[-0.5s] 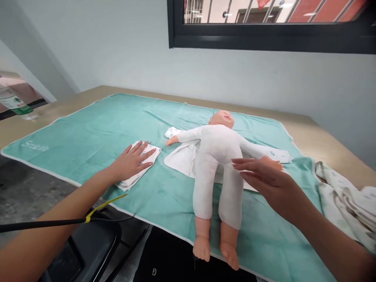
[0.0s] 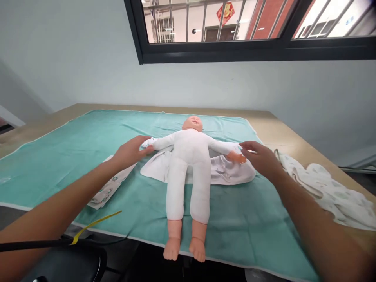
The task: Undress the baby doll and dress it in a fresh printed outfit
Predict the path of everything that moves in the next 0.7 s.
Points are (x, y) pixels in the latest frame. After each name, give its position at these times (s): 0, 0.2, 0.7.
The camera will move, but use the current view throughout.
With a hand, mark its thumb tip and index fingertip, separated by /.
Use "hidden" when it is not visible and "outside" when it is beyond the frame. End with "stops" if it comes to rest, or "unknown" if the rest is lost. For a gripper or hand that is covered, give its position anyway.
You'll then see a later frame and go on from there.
left hand: (150, 147)/(149, 139) (161, 148)/(162, 144) (158, 151)/(157, 151)
right hand: (243, 152)/(239, 147) (241, 154)/(239, 150) (239, 158)/(238, 152)

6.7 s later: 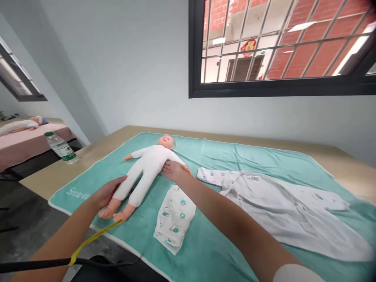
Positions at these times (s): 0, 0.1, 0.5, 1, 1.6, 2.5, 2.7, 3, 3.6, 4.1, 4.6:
white baby top with teal print: (271, 205) (271, 205) (271, 205) (281, 213) (307, 242) (288, 239) (280, 237) (282, 231) (264, 222) (270, 223) (280, 227)
left hand: (132, 177)/(135, 184) (131, 177)/(132, 183) (174, 186)/(169, 179) (229, 209)/(215, 204) (240, 227)/(227, 221) (246, 202)/(235, 194) (242, 194)/(235, 189) (240, 178)/(236, 177) (260, 186)/(250, 182) (276, 187)/(285, 185) (283, 196)/(296, 201)

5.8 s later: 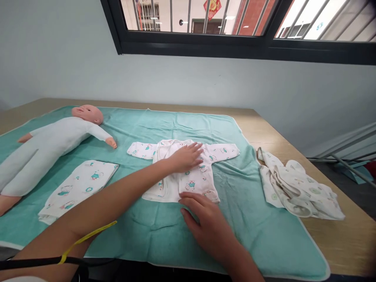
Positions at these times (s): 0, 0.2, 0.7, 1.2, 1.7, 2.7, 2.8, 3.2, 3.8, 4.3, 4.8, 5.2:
left hand: (199, 158)/(202, 150) (202, 167)/(204, 156) (167, 148)/(166, 147) (175, 144)/(174, 147) (178, 145)/(180, 150) (161, 183)/(160, 175) (156, 173)/(155, 172) (144, 146)/(137, 146) (133, 127)/(131, 127) (196, 170)/(194, 164) (186, 164)/(186, 153) (179, 160)/(178, 149)
right hand: (185, 208)/(178, 198) (186, 213)/(190, 187) (162, 185)/(168, 186) (164, 182)/(168, 176) (171, 176)/(171, 182) (180, 195)/(176, 185) (180, 198)/(177, 187) (157, 165)/(159, 151) (154, 159)/(158, 147) (224, 150)/(226, 143) (234, 144)/(234, 144) (210, 137)/(209, 138)

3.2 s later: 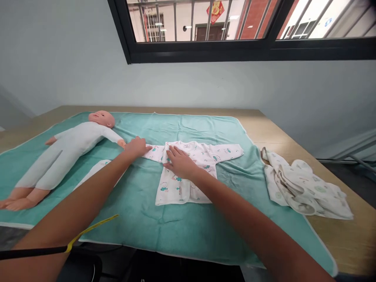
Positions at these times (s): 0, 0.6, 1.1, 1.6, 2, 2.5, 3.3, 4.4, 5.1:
white baby top with teal print: (187, 172) (187, 172) (191, 173) (190, 173) (190, 174) (188, 172) (190, 172) (187, 185) (187, 184)
left hand: (152, 147)/(145, 147) (142, 130)/(141, 129) (200, 169)/(199, 164) (191, 163)/(191, 153) (185, 160)/(184, 150) (177, 154)/(177, 147) (176, 147)/(177, 143) (178, 205)/(179, 196) (189, 180)/(190, 166)
right hand: (164, 164)/(166, 152) (161, 159)/(165, 148) (228, 151)/(230, 144) (238, 145)/(238, 145) (213, 138)/(213, 139) (192, 157)/(193, 146) (199, 147)/(201, 146) (204, 201)/(195, 191) (193, 182)/(189, 167)

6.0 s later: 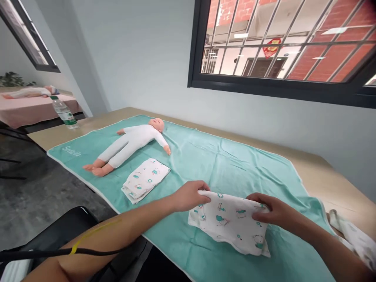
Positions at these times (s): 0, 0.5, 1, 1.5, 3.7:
white baby top with teal print: (230, 222) (185, 183) (140, 175) (149, 170) (149, 170)
left hand: (211, 201)/(210, 197) (164, 167)/(164, 164) (119, 173)/(117, 172) (127, 171)/(131, 165) unknown
right hand: (249, 214)/(247, 211) (199, 159)/(201, 159) (152, 155)/(156, 155) (156, 158)/(156, 150) outside

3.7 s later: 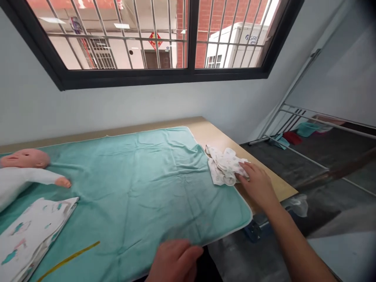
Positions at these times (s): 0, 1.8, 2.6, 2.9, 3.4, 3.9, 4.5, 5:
cream baby top with bear print: (225, 165) (233, 151) (195, 124) (182, 136) (171, 149) (175, 161) (182, 145) (160, 162)
right hand: (239, 173)/(239, 165) (240, 138)/(231, 141) (204, 151)/(201, 150) (189, 157)/(188, 145) (185, 162)/(186, 150) (207, 159)/(204, 161) (220, 154)/(218, 153) (141, 126)/(142, 126)

